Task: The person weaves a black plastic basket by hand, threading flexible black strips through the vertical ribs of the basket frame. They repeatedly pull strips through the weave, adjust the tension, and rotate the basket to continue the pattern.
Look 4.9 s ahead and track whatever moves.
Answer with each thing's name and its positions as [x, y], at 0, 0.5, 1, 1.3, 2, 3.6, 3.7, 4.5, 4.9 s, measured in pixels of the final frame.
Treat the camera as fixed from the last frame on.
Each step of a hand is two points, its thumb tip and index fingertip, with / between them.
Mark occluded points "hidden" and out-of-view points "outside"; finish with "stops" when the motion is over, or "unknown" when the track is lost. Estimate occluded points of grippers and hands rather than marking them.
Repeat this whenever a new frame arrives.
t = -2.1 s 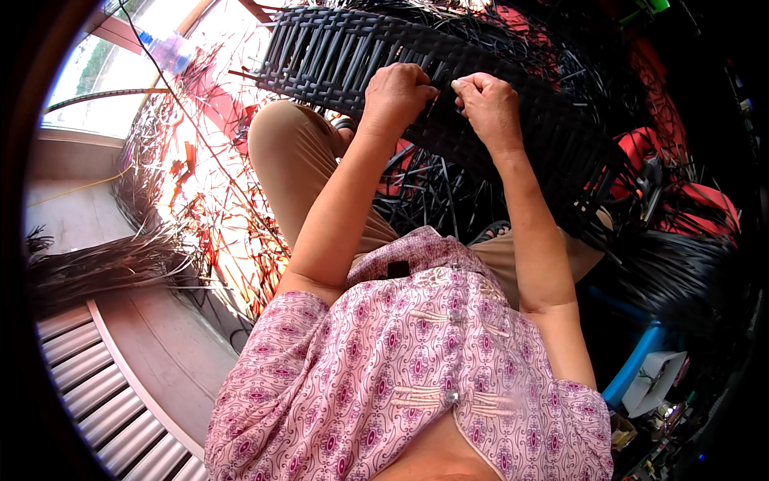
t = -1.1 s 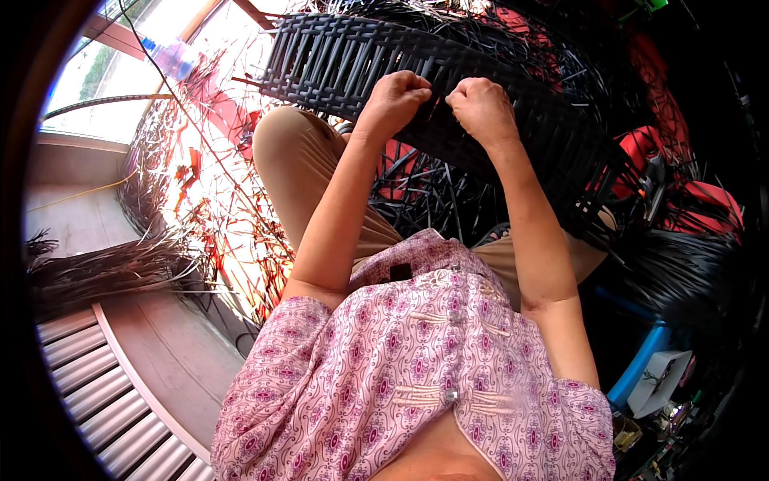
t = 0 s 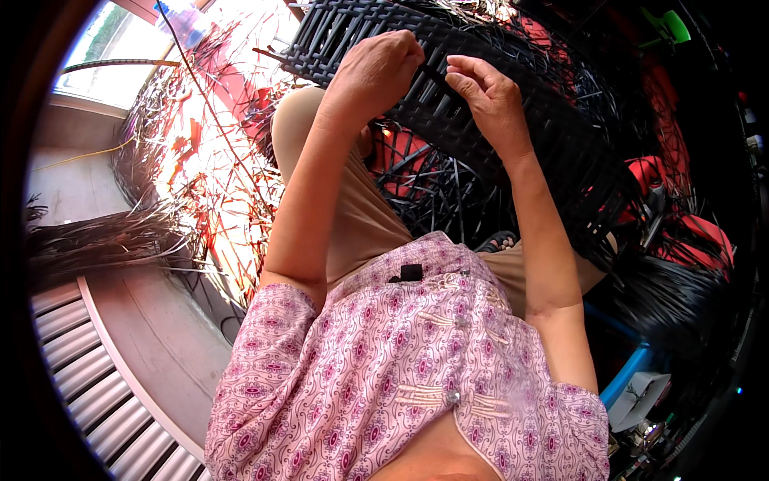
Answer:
black woven basket panel: [469, 102] [463, 101] [465, 96] [467, 96] [469, 98] [475, 99] [474, 99] [463, 89] [452, 80]
black plastic weaving strip: [434, 72] [449, 69] [452, 70] [448, 75] [448, 81] [443, 79] [443, 78] [443, 81] [435, 86]
left hand: [417, 58]/[413, 53] [444, 58]/[443, 53] [445, 83]/[431, 75] [441, 80]/[430, 75] [438, 78]/[430, 75] [435, 78]/[434, 69] [435, 78]/[434, 67] [433, 83]/[430, 78] [413, 74]/[411, 73]
right hand: [454, 76]/[453, 65] [454, 75]/[449, 74] [466, 67]/[460, 69] [462, 71]/[457, 76] [459, 79]/[457, 90] [447, 81]/[450, 82] [447, 81]/[450, 82] [447, 77]/[454, 82] [448, 92]/[455, 77]

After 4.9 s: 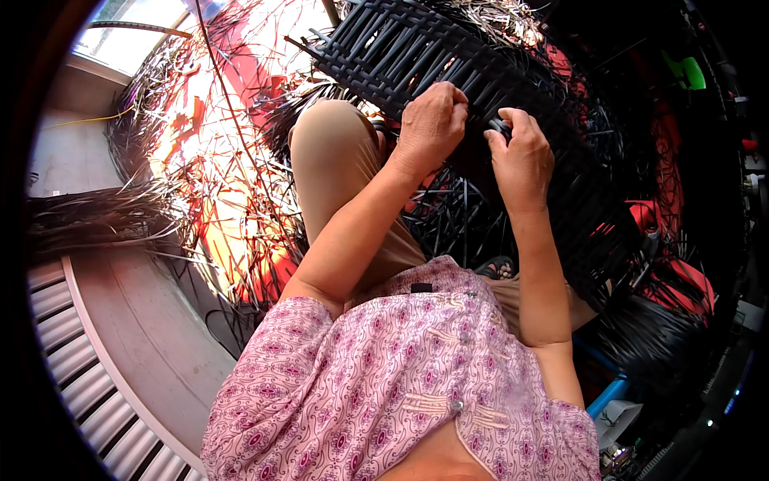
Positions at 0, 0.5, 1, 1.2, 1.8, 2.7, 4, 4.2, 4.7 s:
black woven basket panel: [499, 118] [482, 108] [485, 111] [493, 111] [501, 120] [503, 120] [507, 133] [506, 132] [503, 127]
black plastic weaving strip: [481, 120] [464, 90] [471, 63] [477, 70] [476, 99] [481, 87] [460, 93] [460, 90] [446, 81]
left hand: [461, 104]/[458, 101] [433, 68]/[428, 67] [459, 51]/[456, 50] [459, 71]/[454, 69] [463, 94]/[453, 88] [473, 79]/[464, 77] [452, 91]/[453, 86] [450, 92]/[449, 86] [415, 71]/[411, 73]
right hand: [492, 130]/[502, 115] [486, 97]/[490, 88] [476, 69]/[466, 66] [497, 75]/[488, 73] [487, 95]/[482, 98] [491, 89]/[486, 93] [472, 98]/[470, 96] [469, 98]/[469, 96] [462, 105]/[474, 84]

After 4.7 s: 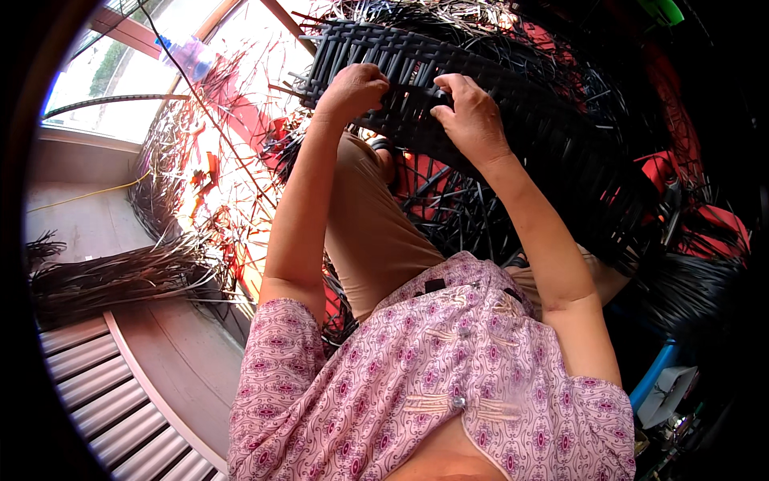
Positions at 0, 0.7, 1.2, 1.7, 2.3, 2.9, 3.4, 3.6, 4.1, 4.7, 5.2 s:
black woven basket panel: [481, 115] [451, 111] [460, 107] [464, 104] [463, 102] [469, 104] [502, 130] [523, 121] [526, 162] [520, 165] [516, 157]
black plastic weaving strip: [415, 89] [391, 70] [411, 76] [410, 85] [407, 87] [371, 76] [388, 101] [395, 113] [416, 147] [448, 159] [478, 142]
left hand: [385, 87]/[384, 90] [388, 61]/[383, 63] [406, 87]/[393, 83] [398, 86]/[398, 85] [398, 86]/[400, 84] [332, 63]/[331, 61] [316, 65]/[318, 68] [324, 65]/[325, 68] [376, 145]/[372, 148] [406, 149]/[404, 146] [460, 134]/[457, 129]
right hand: [434, 106]/[439, 84] [393, 72]/[388, 73] [420, 69]/[417, 72] [418, 81]/[422, 88] [405, 86]/[415, 87] [598, 138]/[613, 128] [648, 190]/[636, 189] [674, 171]/[666, 171] [683, 199]/[679, 204] [502, 139]/[492, 123] [477, 152]/[471, 139]

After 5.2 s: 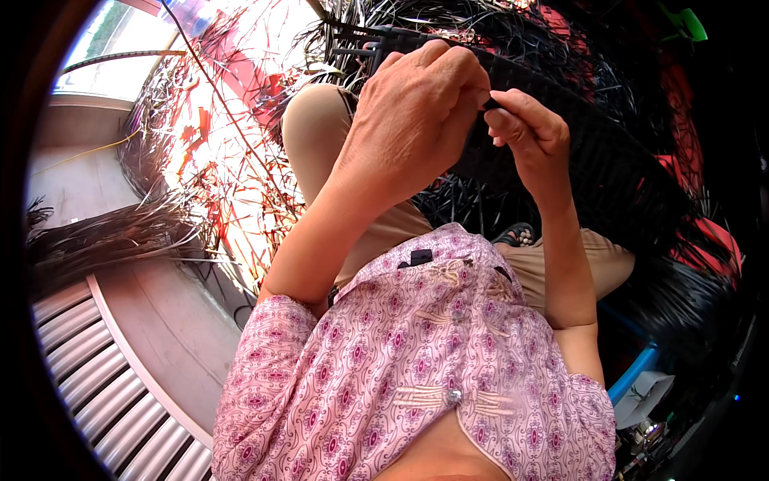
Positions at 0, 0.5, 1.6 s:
left hand: [471, 91]/[468, 85] [485, 90]/[484, 85] [463, 100]/[452, 92]

